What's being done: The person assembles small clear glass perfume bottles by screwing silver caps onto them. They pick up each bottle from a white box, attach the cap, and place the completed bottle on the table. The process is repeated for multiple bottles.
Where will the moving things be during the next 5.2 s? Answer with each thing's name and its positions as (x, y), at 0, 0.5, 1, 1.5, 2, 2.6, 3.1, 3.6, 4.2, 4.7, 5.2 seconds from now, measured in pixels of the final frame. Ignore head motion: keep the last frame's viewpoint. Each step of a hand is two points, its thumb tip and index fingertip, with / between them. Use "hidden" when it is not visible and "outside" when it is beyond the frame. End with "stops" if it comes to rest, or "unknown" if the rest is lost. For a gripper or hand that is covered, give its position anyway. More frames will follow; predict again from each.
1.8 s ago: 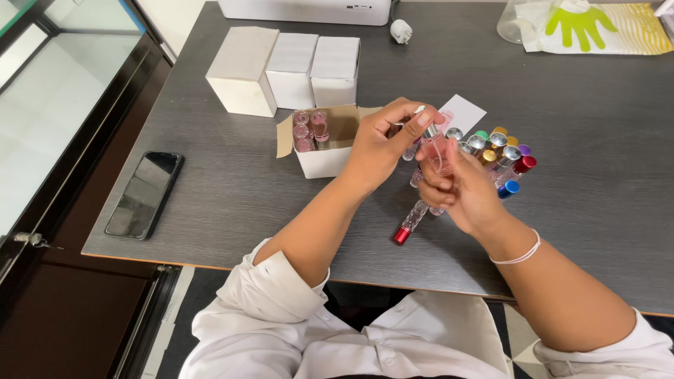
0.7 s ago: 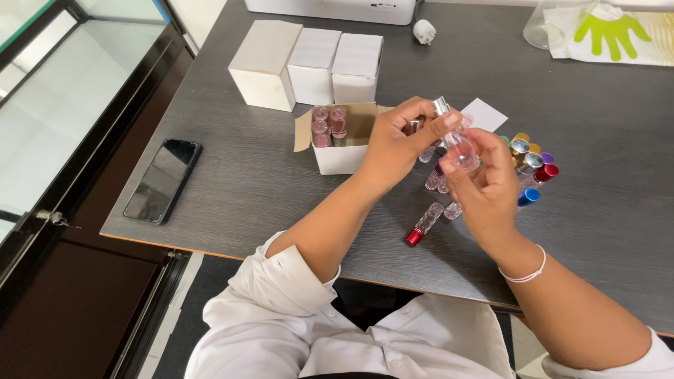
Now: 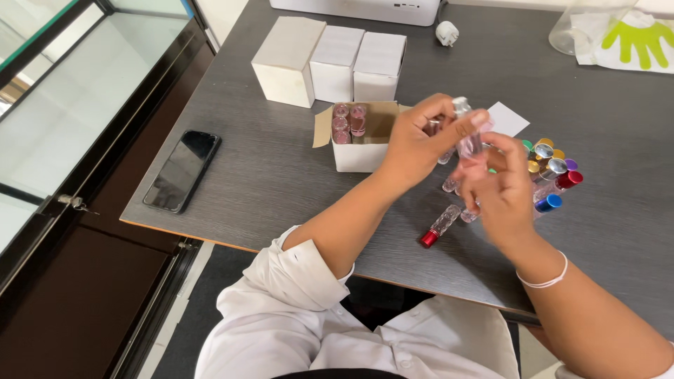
clear glass perfume bottle with silver sprayer: (469, 139) (475, 140) (469, 148) (478, 157) (480, 153) (486, 163) (485, 146) (486, 159) (484, 142) stops
shiny silver cap: (432, 126) (439, 126) (441, 132) (453, 136) (451, 135) (452, 140) (445, 134) (449, 139) (443, 131) stops
left hand: (475, 121)/(460, 132) (481, 117)/(480, 130) (485, 122)/(478, 132) (496, 128)/(487, 153) (498, 141)/(493, 149) (495, 144)/(493, 153) (489, 126)/(464, 142) (491, 138)/(482, 145) (492, 120)/(486, 132) (485, 123)/(481, 137) (489, 114)/(476, 133)
right hand: (473, 165)/(479, 138) (476, 164)/(457, 159) (450, 179)/(461, 160) (464, 179)/(453, 192) (465, 173)/(455, 154) (504, 155)/(467, 185) (480, 160)/(467, 148) (502, 143)/(471, 174) (492, 160)/(469, 147) (512, 144)/(457, 173) (474, 162)/(472, 153)

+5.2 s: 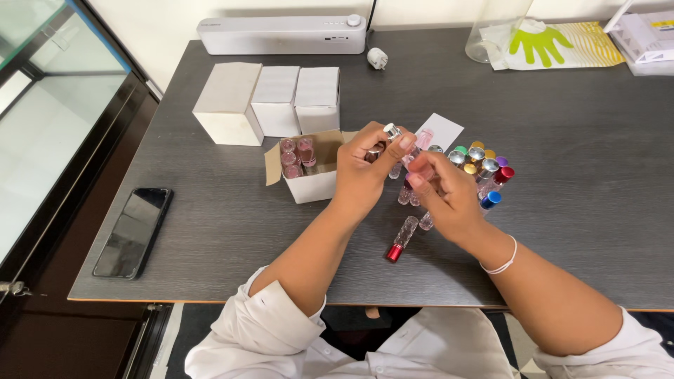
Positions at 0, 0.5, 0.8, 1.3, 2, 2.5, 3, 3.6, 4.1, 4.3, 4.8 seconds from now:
left hand: (412, 135)/(406, 152) (411, 140)/(413, 149) (412, 142)/(399, 162) (412, 139)/(409, 159) (414, 142)/(399, 164) (420, 147)/(423, 156) (412, 142)/(397, 161) (413, 146)/(411, 159) (405, 138)/(387, 161) (410, 140)/(402, 159) (413, 135)/(415, 152)
right hand: (415, 175)/(412, 168) (434, 158)/(409, 188) (405, 189)/(404, 166) (424, 170)/(400, 174) (413, 180)/(405, 162) (435, 163)/(407, 190) (410, 181)/(407, 156) (430, 166)/(402, 181) (407, 182)/(404, 171) (415, 179)/(402, 186) (434, 154)/(418, 187)

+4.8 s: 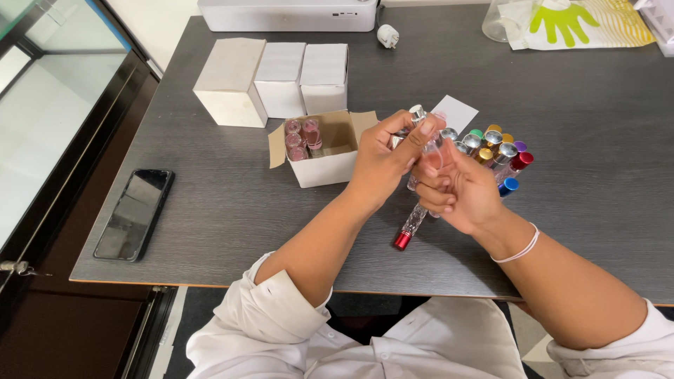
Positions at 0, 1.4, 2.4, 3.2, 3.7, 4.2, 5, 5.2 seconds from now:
clear glass perfume bottle with silver sprayer: (432, 147) (417, 143) (421, 148) (428, 152) (424, 151) (431, 150) (439, 143) (439, 146)
shiny silver cap: (398, 140) (378, 138) (386, 140) (391, 144) (383, 142) (391, 144) stops
left hand: (431, 115)/(432, 134) (415, 111)/(398, 139) (422, 121)/(416, 134) (431, 129)/(430, 136) (420, 119)/(401, 145) (431, 129)/(431, 138) (432, 121)/(433, 117) (436, 121)/(438, 119)
right hand: (451, 139)/(432, 174) (416, 163)/(419, 134) (440, 156)/(417, 159) (447, 144)/(419, 177) (414, 171)/(417, 151) (448, 154)/(422, 166) (431, 149)/(435, 128) (441, 154)/(429, 152)

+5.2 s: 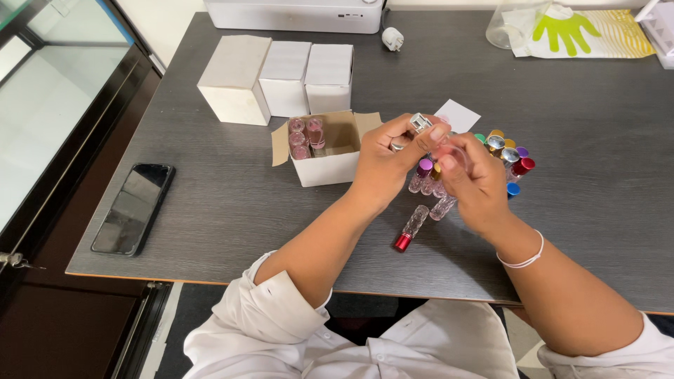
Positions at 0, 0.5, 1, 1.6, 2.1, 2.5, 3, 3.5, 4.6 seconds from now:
left hand: (444, 123)/(446, 122) (436, 131)/(434, 142) (427, 116)/(414, 142) (444, 125)/(444, 136) (430, 121)/(411, 141) (437, 116)/(433, 130) (436, 125)/(436, 137) (436, 131)/(422, 141) (437, 123)/(437, 126)
right hand: (446, 157)/(434, 154) (464, 139)/(435, 185) (428, 162)/(432, 140) (453, 150)/(418, 167) (428, 161)/(441, 138) (434, 159)/(440, 140) (445, 154)/(417, 171) (423, 161)/(432, 133) (455, 143)/(420, 153)

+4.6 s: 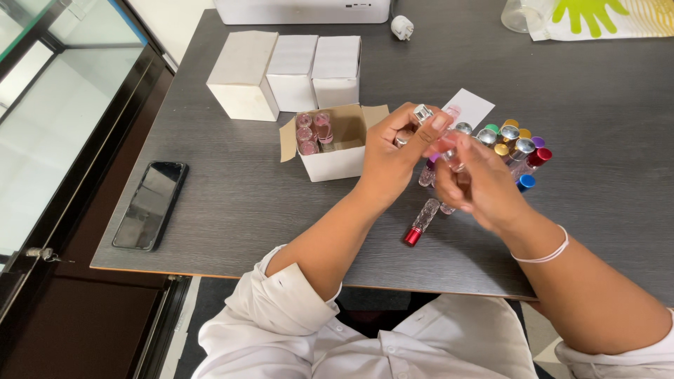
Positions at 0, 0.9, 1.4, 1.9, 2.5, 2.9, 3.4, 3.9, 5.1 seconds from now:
left hand: (444, 116)/(445, 119) (436, 109)/(442, 112) (445, 117)/(442, 112) (438, 119)/(437, 123) (434, 113)/(420, 131) (431, 108)/(428, 129) (441, 119)/(442, 129) (430, 111)/(414, 133) (429, 109)/(423, 129)
right hand: (465, 136)/(428, 147) (465, 129)/(430, 159) (453, 142)/(446, 122) (455, 144)/(437, 149) (433, 155)/(432, 140) (442, 147)/(445, 128) (464, 134)/(427, 162) (425, 159)/(434, 137) (436, 151)/(440, 134)

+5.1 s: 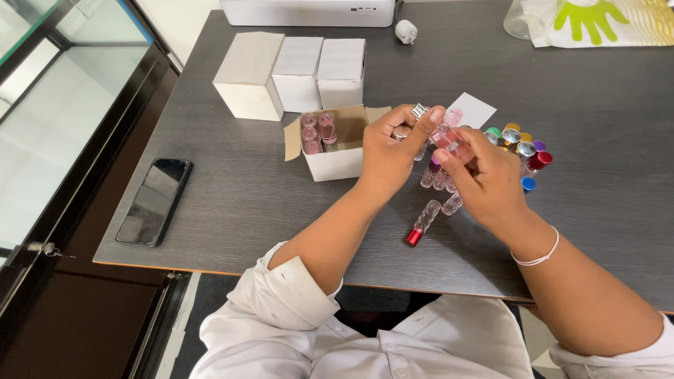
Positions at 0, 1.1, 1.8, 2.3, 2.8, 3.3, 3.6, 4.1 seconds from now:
shiny silver cap: (401, 133) (399, 133) (408, 146) (403, 135) stops
left hand: (435, 110)/(428, 130) (437, 113)/(429, 128) (448, 131)/(434, 143) (436, 115)/(431, 129) (446, 118)/(443, 124) (446, 123)/(444, 112) (444, 121)/(423, 104) (447, 121)/(429, 107)
right hand: (440, 152)/(444, 136) (453, 150)/(454, 125) (470, 132)/(440, 177) (443, 153)/(453, 132) (471, 136)/(434, 166) stops

